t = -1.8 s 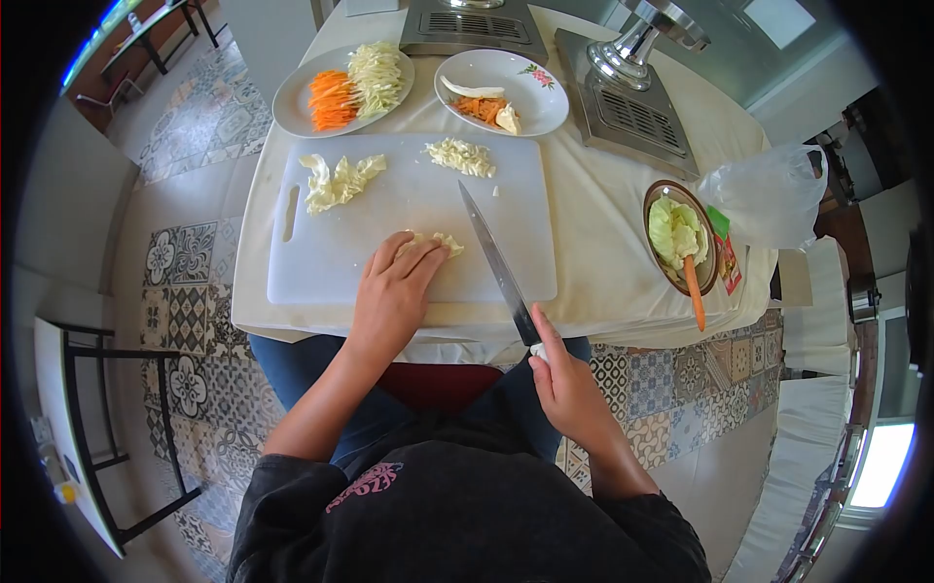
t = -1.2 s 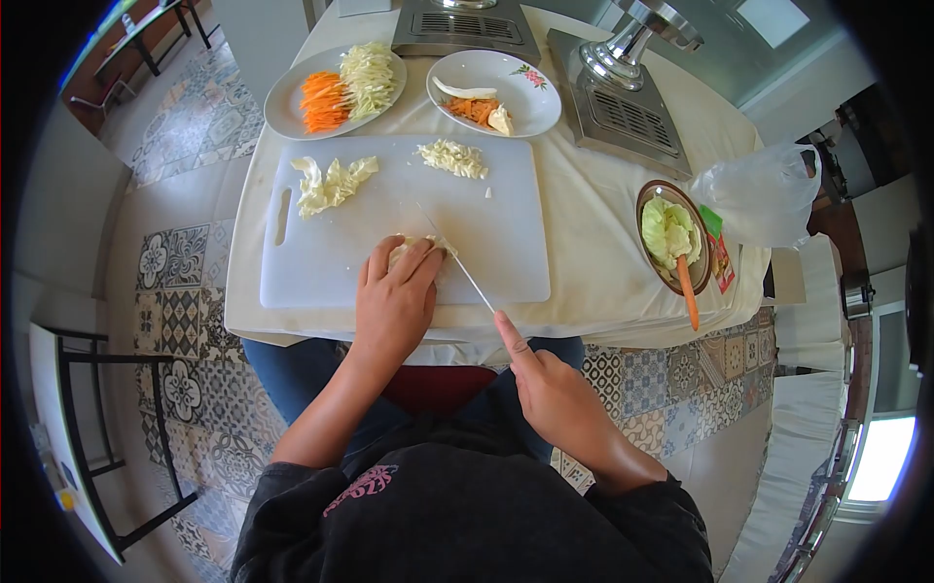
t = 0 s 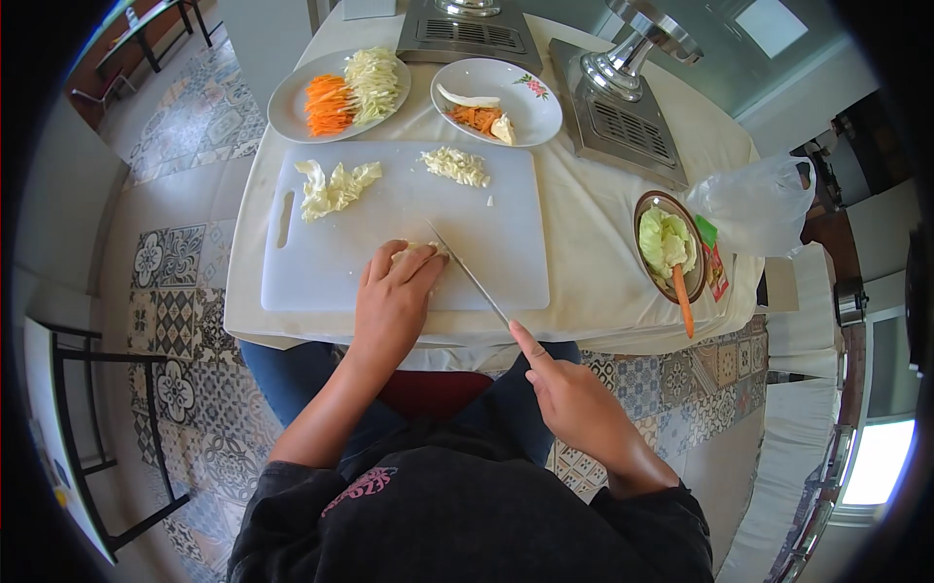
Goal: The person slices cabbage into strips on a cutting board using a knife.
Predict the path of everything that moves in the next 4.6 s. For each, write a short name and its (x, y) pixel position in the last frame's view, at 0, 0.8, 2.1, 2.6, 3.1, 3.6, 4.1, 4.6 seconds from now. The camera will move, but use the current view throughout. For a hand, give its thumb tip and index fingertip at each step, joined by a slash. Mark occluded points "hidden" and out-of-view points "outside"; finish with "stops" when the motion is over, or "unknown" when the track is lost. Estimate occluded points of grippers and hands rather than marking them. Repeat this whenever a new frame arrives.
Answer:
kitchen knife with white handle: (492, 303) (490, 309) (509, 299) (499, 284) (507, 277) (481, 306) (493, 320) (469, 287)
right hand: (533, 379)/(518, 317) (527, 391)/(516, 328) (546, 374)/(533, 321) (529, 352)/(524, 296) (534, 350)/(534, 292) (509, 377)/(500, 317) (530, 403)/(520, 339) (509, 375)/(489, 313)

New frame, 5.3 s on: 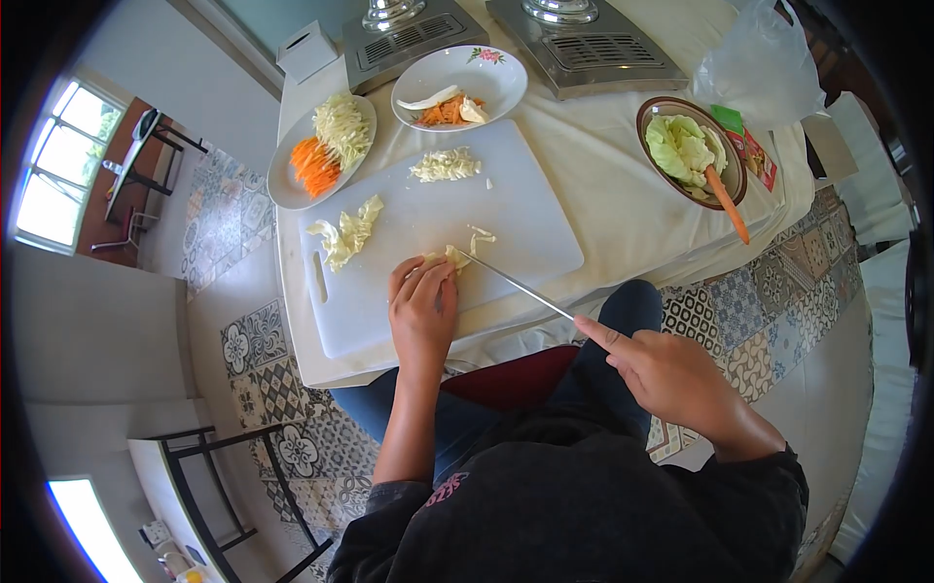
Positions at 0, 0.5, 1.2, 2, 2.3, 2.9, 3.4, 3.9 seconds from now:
kitchen knife with white handle: (544, 300) (577, 310) (533, 293) (527, 285) (523, 269) (522, 276) (512, 279) (513, 283)
left hand: (445, 279)/(446, 266) (461, 282)/(464, 266) stops
right hand: (613, 365)/(580, 317) (619, 364)/(591, 307) (604, 361)/(566, 300) (599, 345)/(555, 296) (590, 320)/(547, 284) (578, 335)/(550, 284) (578, 339)/(542, 292) (581, 343)/(542, 299)

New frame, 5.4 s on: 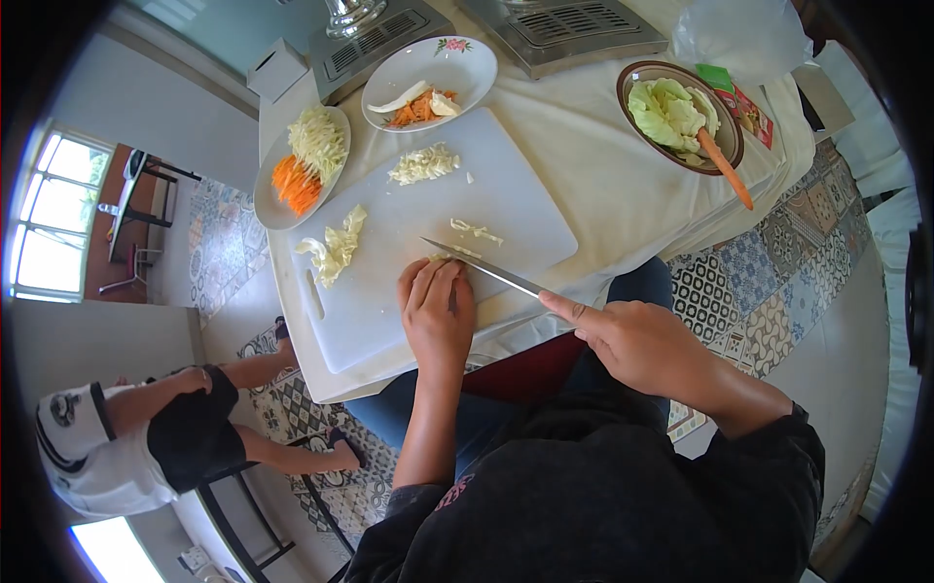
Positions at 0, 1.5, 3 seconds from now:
kitchen knife with white handle: (515, 281) (508, 274) (540, 287)
right hand: (592, 338)/(547, 289) (571, 337)/(538, 287) (612, 347)/(571, 297)

